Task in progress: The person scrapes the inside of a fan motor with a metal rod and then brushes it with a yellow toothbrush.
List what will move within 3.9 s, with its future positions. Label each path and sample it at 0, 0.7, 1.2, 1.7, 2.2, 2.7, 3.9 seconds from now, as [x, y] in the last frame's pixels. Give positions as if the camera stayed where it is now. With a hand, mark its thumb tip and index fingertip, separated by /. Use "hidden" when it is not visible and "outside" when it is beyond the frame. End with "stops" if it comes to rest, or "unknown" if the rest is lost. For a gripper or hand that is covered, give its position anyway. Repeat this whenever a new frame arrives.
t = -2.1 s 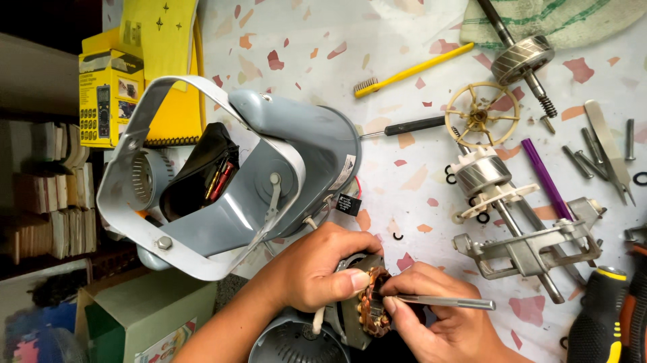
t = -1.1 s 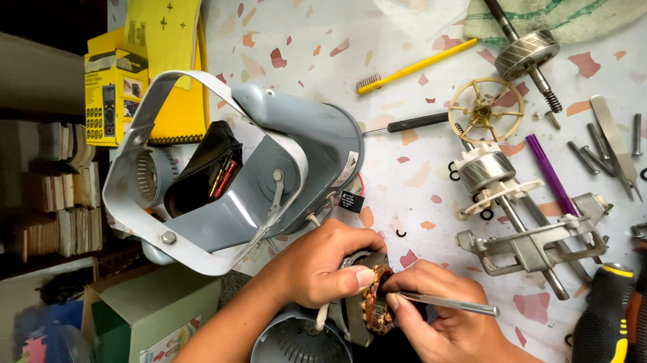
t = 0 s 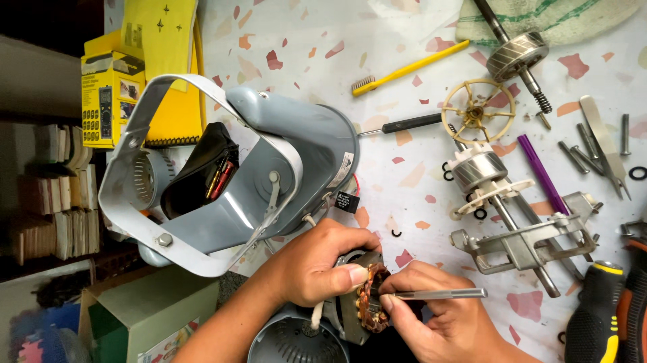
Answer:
fan motor stator with copper windings: [364, 298] [363, 292] [355, 280] [360, 280] [358, 273] [355, 283] [353, 292]
thin metal rod with blade tip: [435, 294] [469, 289] [451, 299] [453, 303] [468, 307] [466, 308] [432, 315]
left hand: [363, 272]/[374, 266] [358, 268]/[377, 259] [344, 253]/[375, 250] [346, 233]/[374, 234] [351, 227]/[382, 252] [353, 229]/[375, 250] [357, 245]/[374, 275]
right hand: [385, 297]/[384, 298] [411, 290]/[406, 286] [431, 304]/[422, 285] [425, 303]/[422, 287] [415, 288]/[411, 273] [412, 291]/[411, 275] [389, 300]/[380, 287]

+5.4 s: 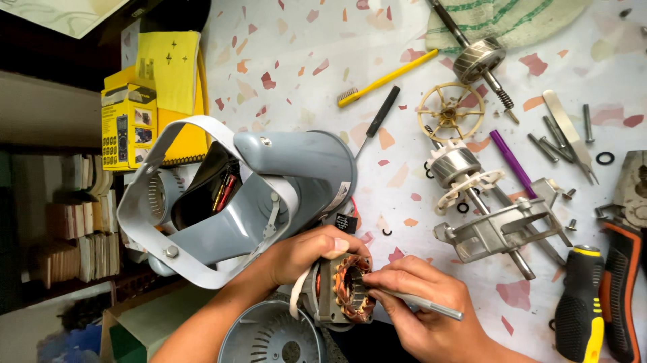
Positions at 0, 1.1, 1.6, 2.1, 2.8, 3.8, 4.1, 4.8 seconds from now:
thin metal rod with blade tip: [414, 300] [419, 299] [427, 284] [414, 278] [435, 294] [417, 281] [413, 288] [408, 285]
left hand: [341, 246]/[366, 269] [347, 241]/[368, 264] [348, 252]/[366, 271] [350, 250]/[365, 271] [350, 259]/[369, 269] [350, 252]/[358, 275] stops
right hand: [373, 291]/[365, 280] [375, 290]/[367, 281] [379, 285]/[375, 280] [371, 286]/[369, 283] [386, 291]/[376, 282] [377, 286]/[373, 282] [372, 288]/[365, 284] [369, 286]/[366, 288]

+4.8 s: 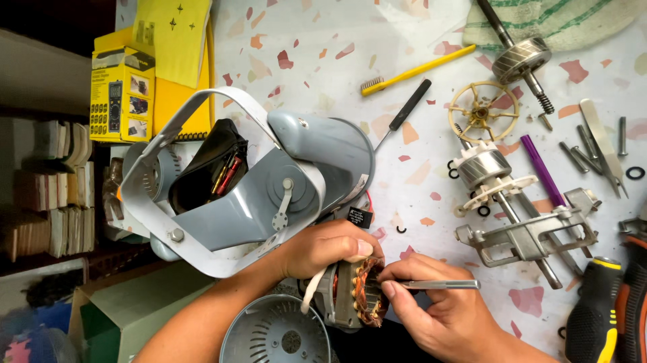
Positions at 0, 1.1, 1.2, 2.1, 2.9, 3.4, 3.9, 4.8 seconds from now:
thin metal rod with blade tip: [429, 284] [435, 288] [435, 286] [438, 286] [430, 290] [431, 288] [427, 290] [440, 308]
right hand: [387, 284]/[382, 285] [385, 285]/[385, 292] [385, 283]/[381, 290] [385, 281]/[379, 286] [382, 287]/[378, 290] [383, 285]/[378, 286] [383, 286]/[380, 291] [390, 298]/[382, 291]

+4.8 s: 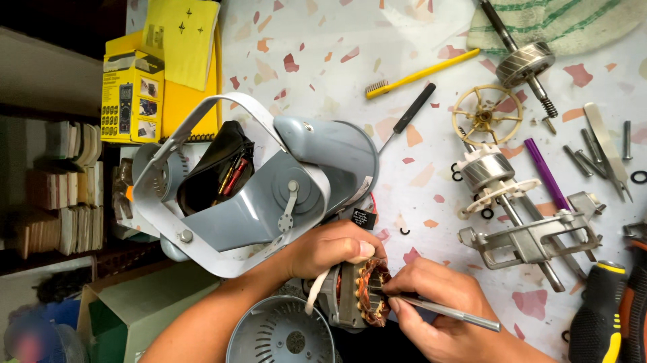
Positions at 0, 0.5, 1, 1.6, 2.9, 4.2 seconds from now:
thin metal rod with blade tip: [443, 310] [443, 310] [443, 313] [441, 315] [440, 313] [441, 325]
left hand: [369, 249]/[380, 269] [367, 249]/[379, 268] [369, 251]/[371, 275] [368, 251]/[358, 271] [367, 253]/[349, 266] [368, 253]/[373, 274]

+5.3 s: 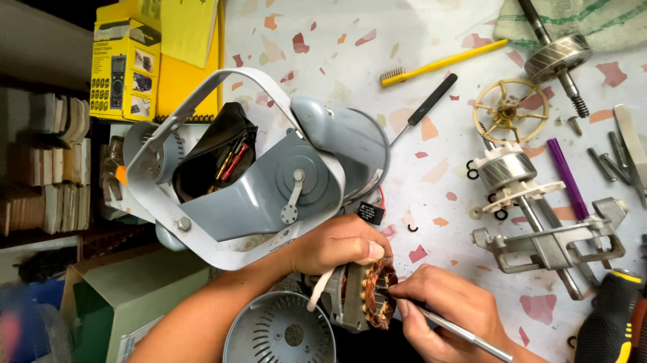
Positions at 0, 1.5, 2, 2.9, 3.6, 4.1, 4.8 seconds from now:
thin metal rod with blade tip: [457, 330] [443, 336] [468, 314] [450, 289] [450, 291] [446, 291] [440, 345]
right hand: [402, 302]/[391, 291] [392, 301]/[384, 291] [413, 291]/[402, 282] [403, 289]/[396, 283] [402, 290]/[397, 289] [399, 291]/[392, 288] [397, 320]/[391, 308]

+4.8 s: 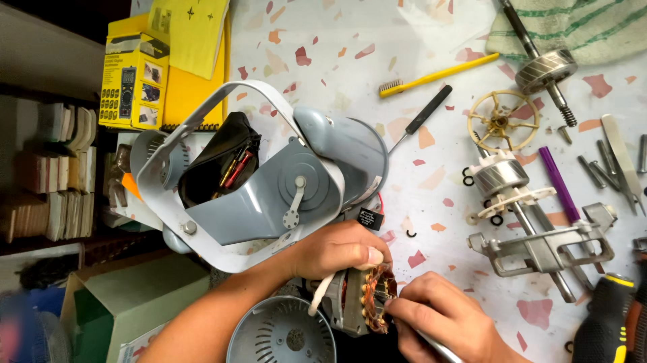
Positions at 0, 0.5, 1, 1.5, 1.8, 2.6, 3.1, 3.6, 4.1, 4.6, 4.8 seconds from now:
thin metal rod with blade tip: [437, 345] [436, 342] [435, 336] [431, 330] [430, 337] [443, 334] [442, 334] [435, 335] [435, 326] [441, 328] [442, 329]
right hand: [395, 320]/[388, 308] [397, 315]/[402, 315] [394, 317]/[390, 304] [391, 313]/[389, 301] [391, 318]/[384, 299] [395, 308]/[389, 301] [393, 307]/[387, 300] [391, 312]/[387, 299] [398, 307]/[391, 294] [394, 303]/[391, 300] [397, 307]/[391, 300]

